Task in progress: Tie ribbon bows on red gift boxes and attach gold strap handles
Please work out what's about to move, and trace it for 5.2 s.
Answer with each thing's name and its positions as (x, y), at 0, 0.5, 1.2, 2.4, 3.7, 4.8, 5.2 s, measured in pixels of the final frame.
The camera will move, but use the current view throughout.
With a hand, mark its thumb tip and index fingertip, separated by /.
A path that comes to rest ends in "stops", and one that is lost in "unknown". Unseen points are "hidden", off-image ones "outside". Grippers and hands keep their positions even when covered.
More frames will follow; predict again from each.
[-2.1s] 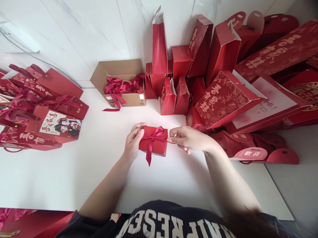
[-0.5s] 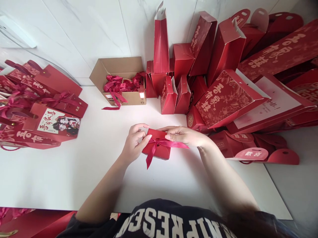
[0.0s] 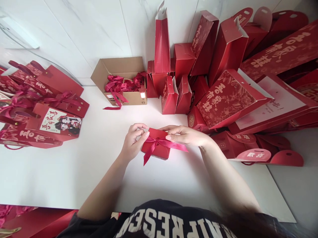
small red gift box with ribbon bow: (157, 143) (157, 143) (161, 139) stops
left hand: (147, 133)/(144, 143) (141, 140)/(137, 152) (151, 141)/(151, 153) (147, 170)/(145, 174) (149, 136)/(147, 144) (147, 131)/(143, 141) (150, 133)/(147, 143)
right hand: (167, 136)/(164, 144) (166, 131)/(166, 140) (170, 129)/(176, 138) (170, 120)/(170, 134) (170, 132)/(169, 140) (171, 133)/(173, 141) (170, 129)/(168, 138)

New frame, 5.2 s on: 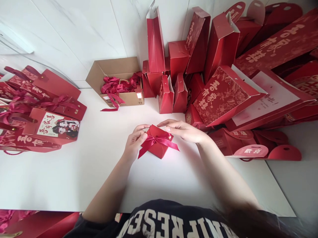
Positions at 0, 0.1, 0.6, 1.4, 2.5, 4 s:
left hand: (147, 133)/(145, 143) (151, 134)/(147, 138) (159, 142)/(157, 142) (147, 140)/(148, 140) (146, 139)/(140, 142) (142, 133)/(142, 140)
right hand: (166, 129)/(164, 138) (165, 127)/(164, 138) (163, 123)/(168, 137) (173, 143)/(188, 150) (171, 145)/(176, 150) (176, 147)/(175, 146)

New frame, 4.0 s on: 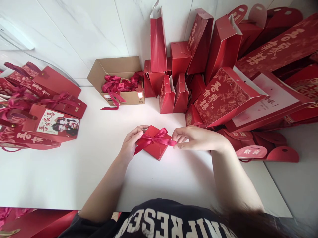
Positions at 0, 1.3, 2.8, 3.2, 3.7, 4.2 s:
left hand: (143, 132)/(142, 139) (145, 137)/(137, 143) (148, 137)/(143, 144) (148, 137)/(143, 144) (148, 135)/(144, 142) (141, 132)/(139, 141)
right hand: (176, 146)/(175, 145) (169, 141)/(174, 142) (161, 141)/(157, 141) (159, 141)/(158, 141) (159, 139)/(159, 139) (167, 128)/(167, 127)

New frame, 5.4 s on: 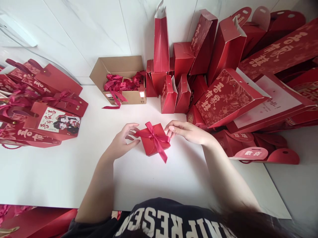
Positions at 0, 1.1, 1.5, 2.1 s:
left hand: (139, 141)/(140, 127) (142, 143)/(138, 148) (144, 154)/(142, 156) (159, 160)/(138, 129)
right hand: (170, 128)/(166, 133) (167, 129)/(173, 137) (166, 122)/(166, 128) (166, 122)/(165, 126)

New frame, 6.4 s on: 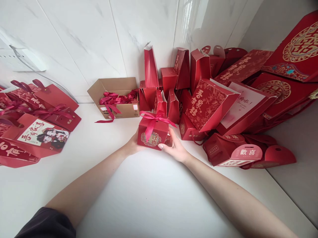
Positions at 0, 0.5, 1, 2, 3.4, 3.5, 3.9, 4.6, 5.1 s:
small red gift box with ribbon bow: (154, 131) (156, 129) (156, 130) (157, 126) (148, 128) (148, 128) (131, 121) stops
left hand: (153, 147)/(155, 128) (145, 134)/(154, 127) (146, 133)/(154, 127) (145, 132)/(149, 124) (134, 123)/(156, 132) (134, 123)/(156, 132) (130, 124)/(150, 127) (131, 126)/(153, 131) (132, 127)/(154, 133)
right hand: (158, 145)/(161, 125) (165, 136)/(159, 127) (165, 136)/(159, 128) unknown

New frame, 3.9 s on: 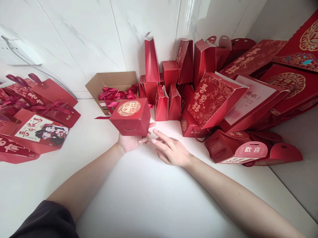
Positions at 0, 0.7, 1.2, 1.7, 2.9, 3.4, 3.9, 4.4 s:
small red gift box with ribbon bow: (131, 117) (132, 118) (132, 119) (129, 120) (132, 118) (157, 130) hidden hidden
left hand: (129, 120)/(151, 123) (131, 122)/(154, 128) (132, 123)/(155, 130) (134, 126)/(153, 131) (132, 121)/(152, 129) (155, 136)/(155, 125) unknown
right hand: (160, 149)/(154, 140) (161, 148)/(150, 138) (161, 148)/(150, 139) (161, 148)/(149, 143) (159, 151)/(148, 144) (202, 164)/(200, 161) (230, 177)/(222, 174) (226, 182)/(221, 177)

